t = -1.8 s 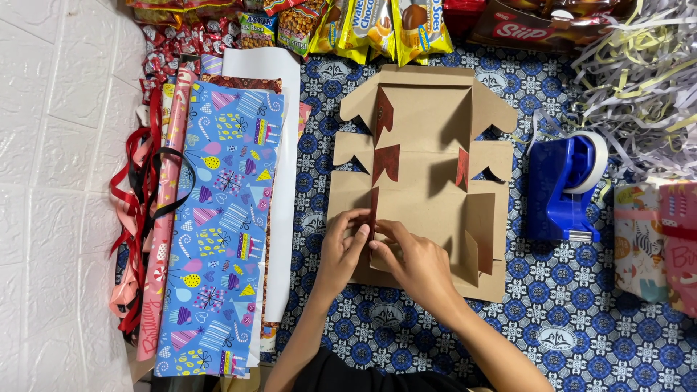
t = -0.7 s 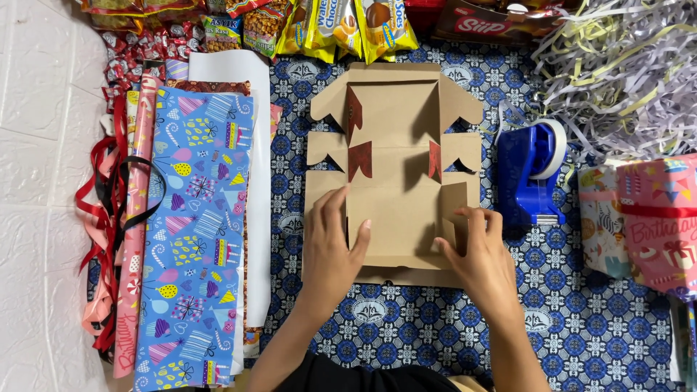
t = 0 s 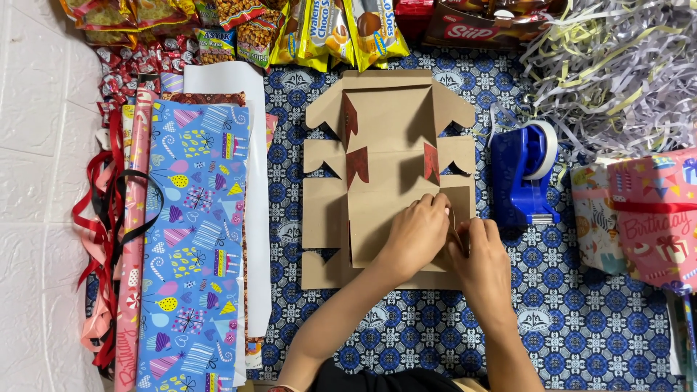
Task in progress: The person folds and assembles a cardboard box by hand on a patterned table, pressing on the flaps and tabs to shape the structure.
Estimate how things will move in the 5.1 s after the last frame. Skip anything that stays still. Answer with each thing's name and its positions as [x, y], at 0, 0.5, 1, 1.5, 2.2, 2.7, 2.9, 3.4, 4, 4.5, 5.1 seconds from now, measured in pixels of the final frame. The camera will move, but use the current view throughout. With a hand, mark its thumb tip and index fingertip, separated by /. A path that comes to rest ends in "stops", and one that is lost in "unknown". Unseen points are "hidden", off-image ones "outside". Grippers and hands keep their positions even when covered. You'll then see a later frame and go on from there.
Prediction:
brown cardboard box with red outer side: [393, 174] [394, 174] [393, 174] [393, 175] [390, 175] [390, 173] [391, 173] [393, 176] [399, 154] [395, 161] [394, 162]
left hand: [441, 215]/[444, 209] [442, 212]/[439, 206] [441, 215]/[438, 206] [437, 213]/[437, 205] [436, 217]/[439, 207] [344, 189]/[331, 168] [360, 192]/[340, 167] [345, 203]/[353, 168] [354, 162]/[344, 148] [338, 168]/[343, 149] [336, 178]/[348, 159]
right hand: [453, 244]/[462, 236] [460, 242]/[472, 238] [450, 235]/[464, 227] [454, 242]/[461, 231] [456, 234]/[464, 223] [455, 209]/[450, 197] [450, 185]/[446, 167] [443, 185]/[450, 157] [437, 156]/[441, 142] [448, 170]/[439, 154] [447, 183]/[443, 157]

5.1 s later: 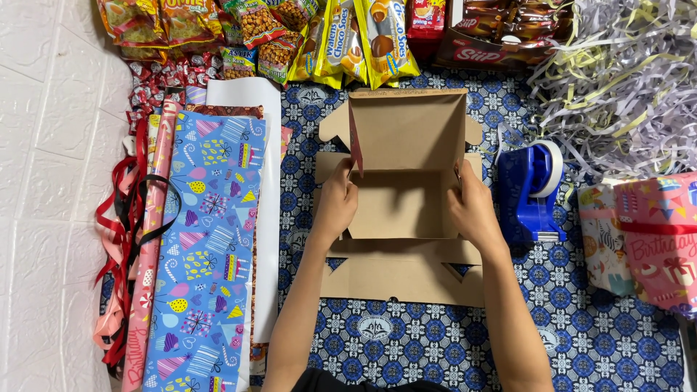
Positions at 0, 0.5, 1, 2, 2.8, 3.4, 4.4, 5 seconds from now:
left hand: [348, 184]/[361, 167] [350, 181]/[348, 138] [351, 178]/[374, 153] [349, 185]/[341, 154] [354, 206]/[350, 173] [356, 208]/[353, 174] stops
right hand: [456, 192]/[452, 168] [450, 177]/[460, 138] [447, 178]/[442, 148] [368, 194]/[363, 180] [365, 192]/[369, 172] [368, 189]/[368, 167] [366, 201]/[365, 191] [370, 201]/[364, 192]

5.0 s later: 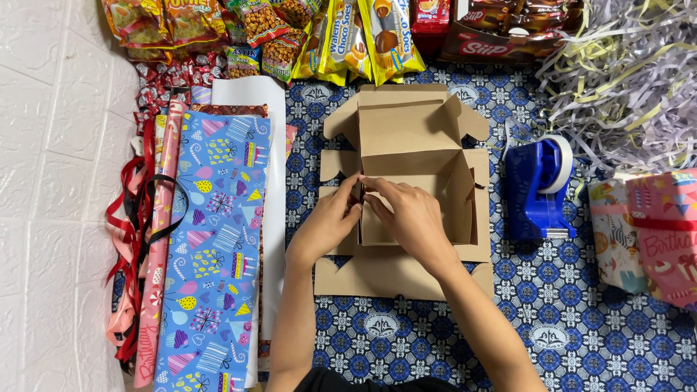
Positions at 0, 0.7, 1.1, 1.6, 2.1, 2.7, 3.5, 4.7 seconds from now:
left hand: [358, 205]/[359, 173] [359, 205]/[357, 172] [357, 207]/[351, 171] [360, 207]/[355, 173] [356, 205]/[349, 171] [356, 204]/[352, 168] [358, 202]/[352, 164] [360, 177]/[349, 132]
right hand: [371, 197]/[365, 189] [380, 215]/[365, 208] [448, 184]/[459, 166] [465, 201]/[472, 190] [466, 194]/[468, 169] [447, 193]/[461, 153] [453, 189]/[456, 162] [460, 169]/[479, 127]

